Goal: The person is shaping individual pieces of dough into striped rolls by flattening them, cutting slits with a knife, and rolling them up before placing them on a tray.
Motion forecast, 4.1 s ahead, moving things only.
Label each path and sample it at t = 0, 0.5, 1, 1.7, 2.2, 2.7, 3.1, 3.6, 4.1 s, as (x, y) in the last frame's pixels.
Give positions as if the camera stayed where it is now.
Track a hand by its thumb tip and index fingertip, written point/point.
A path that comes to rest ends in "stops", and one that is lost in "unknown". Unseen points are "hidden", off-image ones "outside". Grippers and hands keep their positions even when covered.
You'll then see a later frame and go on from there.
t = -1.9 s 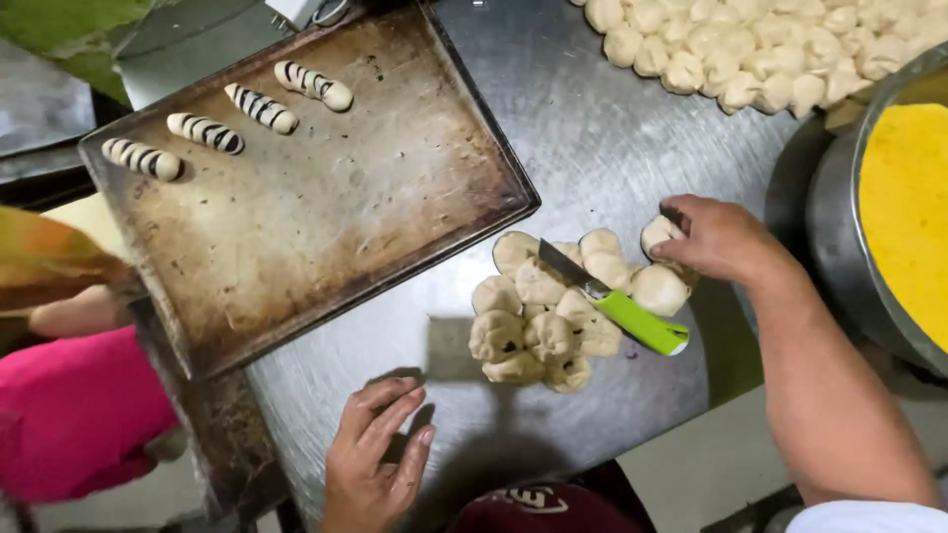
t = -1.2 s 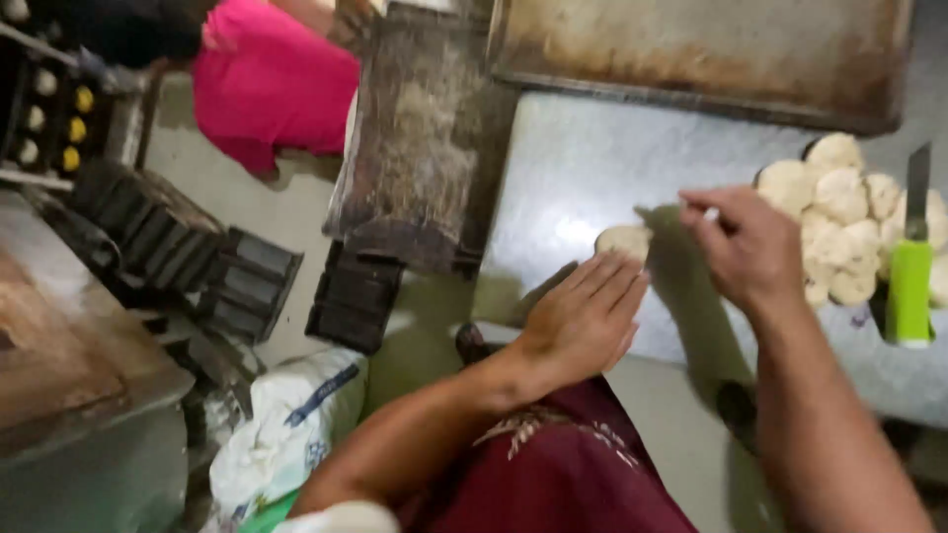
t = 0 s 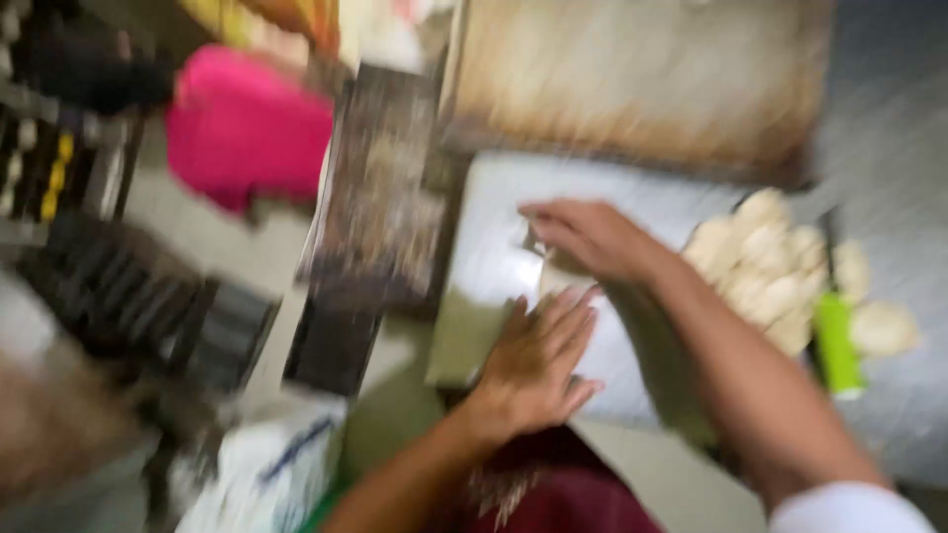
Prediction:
green-handled knife: (835, 311) (833, 289) (602, 340) (564, 337) (582, 348) (579, 351) (819, 307) (837, 280) (837, 280)
dough piece: (564, 281) (578, 274) (571, 275) (569, 283) (571, 281) (566, 286) (569, 288) (569, 273) (568, 304)
left hand: (599, 375)/(593, 310) (598, 355)/(594, 288) (529, 302)/(541, 283) (531, 320)/(549, 289) (545, 321)/(562, 286) (554, 328)/(575, 283) (556, 290)/(576, 267) (582, 289)/(564, 260) (579, 337)/(568, 276)
right hand: (541, 236)/(532, 208) (848, 337)/(858, 285) (607, 412)/(617, 326) (550, 399)/(566, 325) (565, 406)/(581, 333) (568, 416)/(587, 340) (810, 319)/(824, 263) (570, 267)/(572, 255) (581, 287)/(587, 276)

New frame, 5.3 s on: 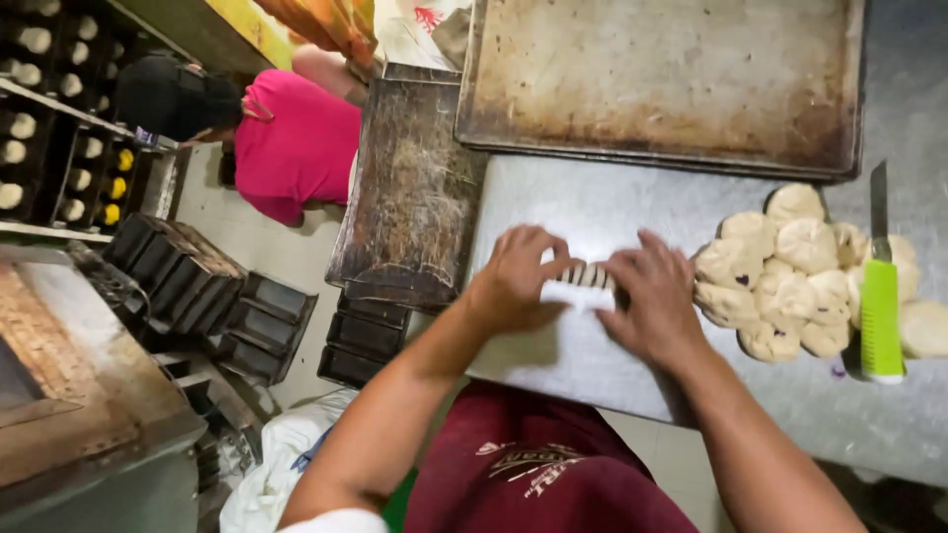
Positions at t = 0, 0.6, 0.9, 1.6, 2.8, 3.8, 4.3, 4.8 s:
green-handled knife: (880, 277) (880, 277) (880, 277) (880, 277) (880, 277) (880, 277) (854, 278) (633, 457)
dough piece: (585, 274) (597, 243) (583, 228) outside hidden hidden hidden hidden
left hand: (574, 298)/(580, 262) (564, 231)/(581, 217) (546, 251)/(573, 180) (561, 246)/(569, 187) (484, 334)/(472, 284) (623, 383)/(611, 299) (556, 321)/(547, 270) (522, 325)/(537, 286)
right hand: (587, 306)/(596, 265) (602, 263)/(614, 239) (584, 272)/(602, 214) outside (895, 358)/(925, 339) (791, 282)/(806, 250) (847, 331)/(864, 303) (643, 399)/(656, 369)

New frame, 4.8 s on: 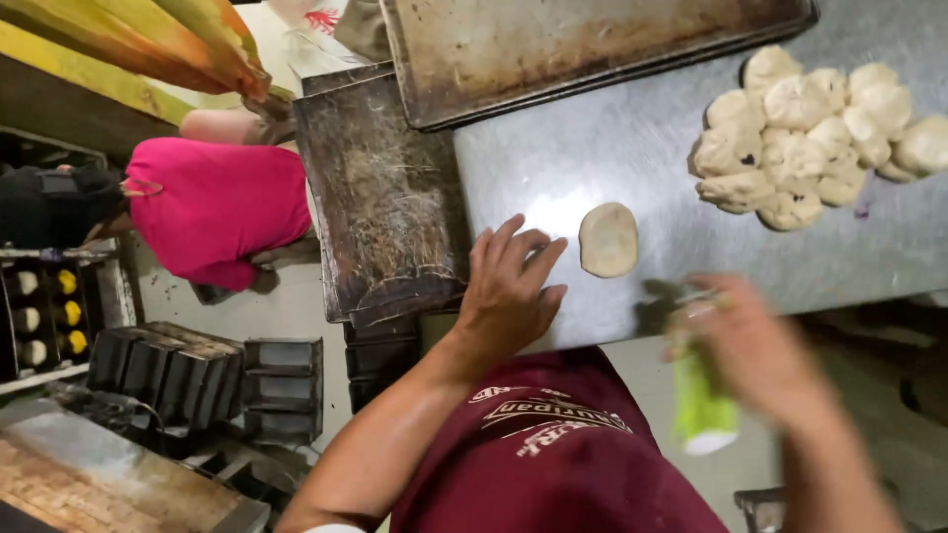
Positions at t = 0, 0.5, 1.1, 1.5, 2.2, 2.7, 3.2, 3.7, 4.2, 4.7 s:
green-handled knife: (699, 378) (534, 338) (437, 314) (437, 314) (514, 371) (426, 484) (667, 377) (651, 352) (613, 327) (622, 321)
left hand: (559, 292)/(560, 248) (461, 325)/(424, 284) (428, 446)/(414, 431) (492, 486)/(477, 474) (492, 471)/(484, 474) (414, 445)/(397, 431) (599, 318)/(605, 260) (590, 309)/(591, 237) (574, 299)/(583, 249) (596, 299)/(603, 246)
right hand: (701, 318)/(700, 285) (601, 376)/(595, 365) (554, 413)/(552, 410) (492, 333)/(493, 336) (516, 367)/(514, 356) (449, 461)/(428, 454) (665, 380)/(668, 288) (642, 363)/(658, 277) (617, 390)/(616, 309) (626, 364)/(624, 286)

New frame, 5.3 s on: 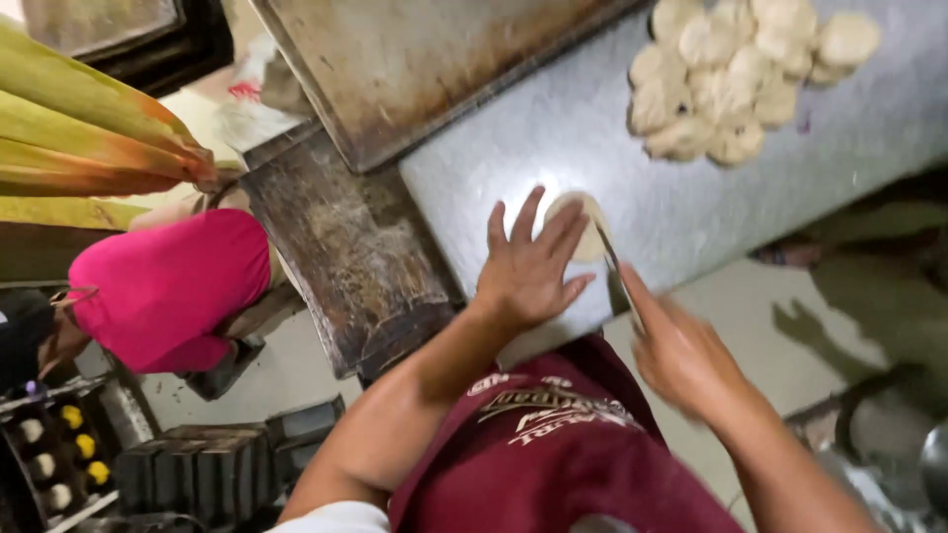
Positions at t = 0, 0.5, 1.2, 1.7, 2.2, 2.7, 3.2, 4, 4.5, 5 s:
green-handled knife: (625, 293) (767, 41) (772, 68) stops
dough piece: (576, 227) (582, 224) (601, 266) (591, 237) (574, 215) (574, 220) (411, 25) (341, 0) stops
dough piece: (847, 40) (847, 40) (847, 40) (847, 40) (847, 40) (847, 40) (838, 43) (825, 48) (931, 48) (546, 218)
left hand: (591, 273)/(582, 213) (584, 232)/(570, 199) (616, 289)/(589, 246) (589, 253)/(575, 226) (565, 238)/(558, 231) (560, 263)/(525, 198) (377, 290)/(336, 264) (514, 230)/(491, 200) (592, 336)/(567, 306) (616, 251)/(588, 226)
right hand: (639, 333)/(625, 258) (718, 116)/(693, 82) (607, 251)/(605, 247) (600, 248)/(590, 223) (593, 228)/(586, 213) (593, 246)/(563, 199) (415, 49)/(412, 18) (836, 50)/(819, 7) (905, 66)/(926, 59) (531, 192)/(524, 173)

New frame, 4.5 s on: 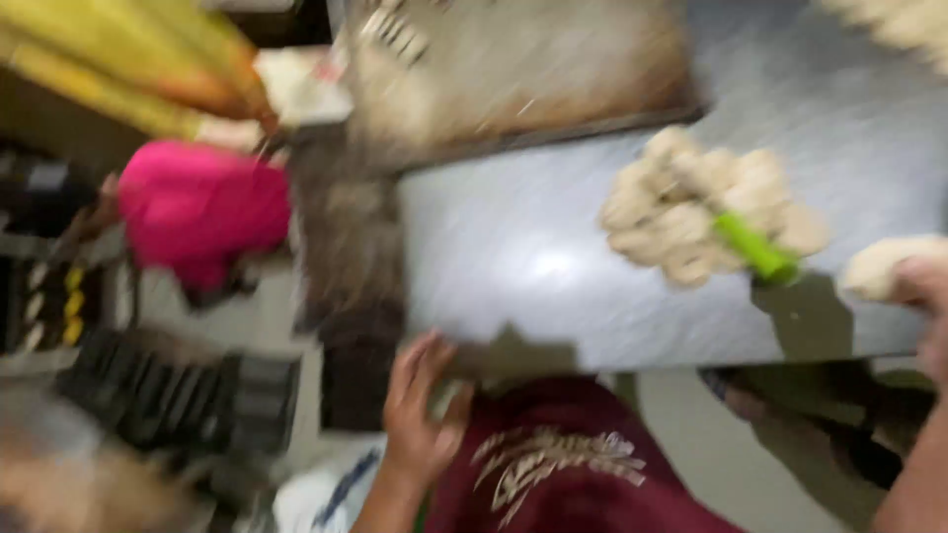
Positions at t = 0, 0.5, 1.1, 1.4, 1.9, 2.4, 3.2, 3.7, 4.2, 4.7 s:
green-handled knife: (732, 230) (732, 230) (725, 222) (748, 228) (543, 376) (522, 347) (537, 345) (681, 335) (776, 186) (776, 186)
dough piece: (892, 268) (496, 272) (509, 286) (502, 286) (502, 286) (504, 289) (500, 291) (498, 290) (507, 282) (522, 330)
left hand: (467, 390)/(453, 354) (538, 329)/(519, 296) (542, 343)/(494, 272) (467, 309)/(440, 266) (444, 319)/(441, 290) (477, 338)/(479, 294) (500, 338)/(503, 289) (490, 313)/(492, 275) (514, 297)/(492, 257) (530, 357)/(507, 310)
right hand: (866, 274)/(887, 276) (485, 247)/(486, 229) (759, 264)/(742, 200) (769, 262)/(744, 223) (522, 398)/(552, 316) (522, 403)/(525, 337) (542, 389)/(536, 328) (658, 346)/(685, 283) (532, 283)/(517, 264) (534, 314)/(537, 310)

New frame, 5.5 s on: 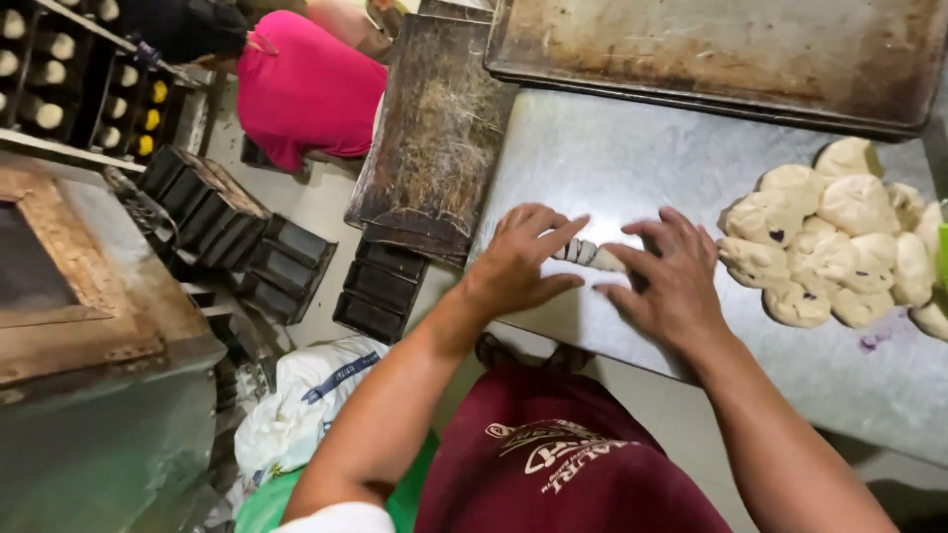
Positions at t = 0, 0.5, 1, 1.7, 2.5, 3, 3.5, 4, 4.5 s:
green-handled knife: (941, 252) (941, 252) (941, 252) (902, 267) outside outside outside (900, 341) (600, 311)
dough piece: (588, 253) (575, 258) outside outside outside outside outside hidden hidden
dough piece: (932, 318) (932, 318) (932, 318) (932, 318) (854, 338) (585, 254) (624, 242) (624, 256) (602, 260)
left hand: (574, 273)/(585, 238) (544, 265)/(555, 212) (429, 190)/(433, 143) (726, 234)/(757, 201) (597, 310)/(611, 274) (617, 319)/(623, 284) (639, 339)/(644, 257) (554, 259)/(536, 216) (571, 307)/(582, 274)
right hand: (605, 282)/(606, 250) (587, 273)/(592, 256) outside (938, 342)/outside (815, 358)/(830, 325) (579, 213)/(573, 194) outside (809, 339)/(831, 274) (599, 369)/(607, 295)

